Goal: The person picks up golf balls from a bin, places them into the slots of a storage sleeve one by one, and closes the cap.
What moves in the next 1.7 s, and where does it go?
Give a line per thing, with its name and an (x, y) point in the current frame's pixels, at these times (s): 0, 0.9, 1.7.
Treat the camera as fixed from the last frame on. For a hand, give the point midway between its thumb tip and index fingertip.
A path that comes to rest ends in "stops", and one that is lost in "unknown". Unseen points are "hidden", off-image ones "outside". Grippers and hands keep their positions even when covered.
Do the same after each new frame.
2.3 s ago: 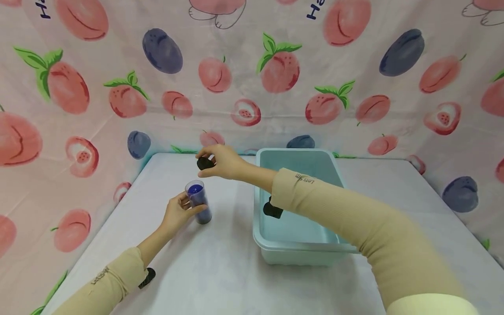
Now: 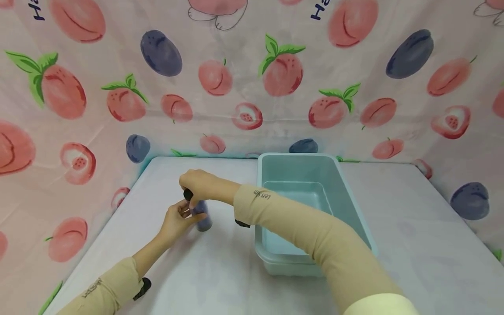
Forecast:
left hand: (204, 208) (204, 207) (189, 205)
right hand: (191, 200) (192, 199) (209, 194)

